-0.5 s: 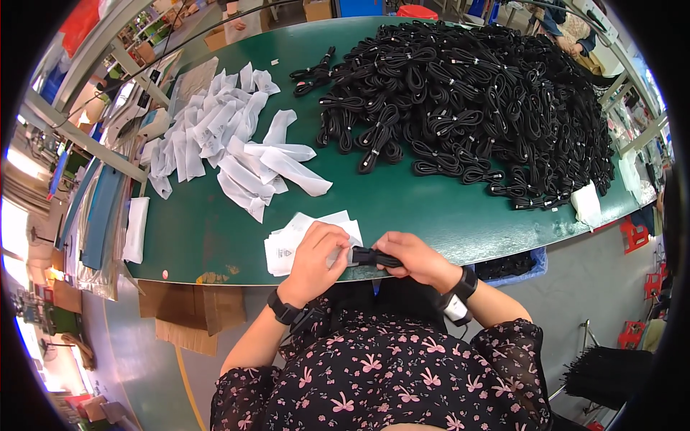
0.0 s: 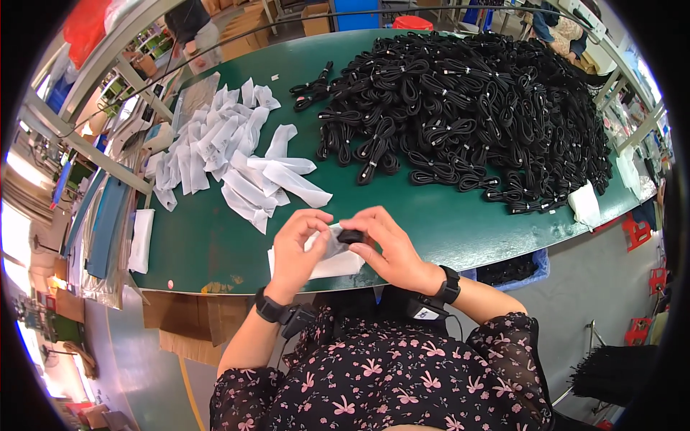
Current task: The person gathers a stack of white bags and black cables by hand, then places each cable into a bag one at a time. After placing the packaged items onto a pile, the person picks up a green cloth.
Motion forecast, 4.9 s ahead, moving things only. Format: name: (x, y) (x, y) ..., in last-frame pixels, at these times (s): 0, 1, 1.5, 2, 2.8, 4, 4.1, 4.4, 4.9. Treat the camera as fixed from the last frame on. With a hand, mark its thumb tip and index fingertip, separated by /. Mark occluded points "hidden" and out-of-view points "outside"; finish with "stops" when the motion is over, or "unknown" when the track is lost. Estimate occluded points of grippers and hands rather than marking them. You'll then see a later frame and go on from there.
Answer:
small white sleeve bag: (327, 241) (301, 180) hidden hidden hidden hidden hidden hidden hidden
pile of white bagged cables: (231, 149) (241, 142) stops
stack of large white bags: hidden hidden hidden (630, 174) (630, 174) (630, 174) (630, 174) (631, 169) (616, 176)
left hand: (327, 235)/(326, 232) (257, 218)/(280, 181) (236, 194)/(246, 155) (221, 173)/(227, 166) (502, 171)/(504, 162) (623, 206)/(621, 200) (622, 205)/(620, 197) (611, 183)/(610, 164) (610, 179)/(601, 176)
right hand: (356, 243)/(349, 227) (310, 209)/(305, 178) (351, 206)/(343, 182) (522, 217)/(519, 212) (589, 323)/(587, 319) (634, 196)/(636, 197) (633, 193)/(636, 193) (639, 179)/(639, 175) (617, 180)/(618, 176)

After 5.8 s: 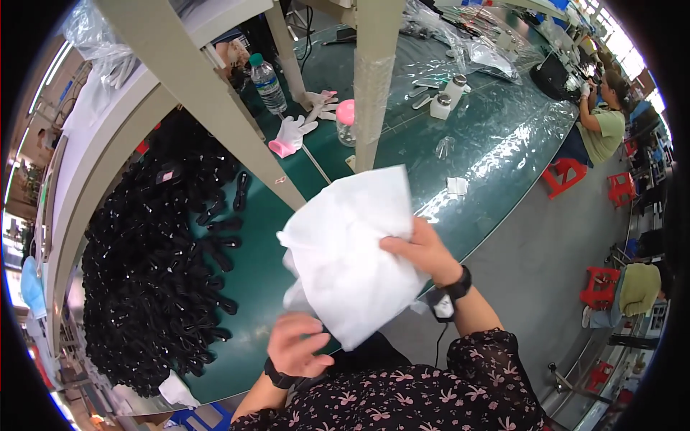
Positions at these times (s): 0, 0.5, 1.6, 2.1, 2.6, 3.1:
stack of large white bags: (350, 253) (352, 242) (346, 233) (346, 233) (346, 233) hidden
green striped cloth in clear plastic: (413, 252) (415, 248) (337, 323) (245, 428) outside outside
left hand: (332, 347)/(320, 325) (357, 291)/(364, 253) (294, 315)/(316, 295) outside/(245, 425) outside outside
right hand: (381, 240)/(377, 226) (406, 232)/(414, 212) (346, 342)/(348, 322) (226, 418)/(222, 407) outside outside

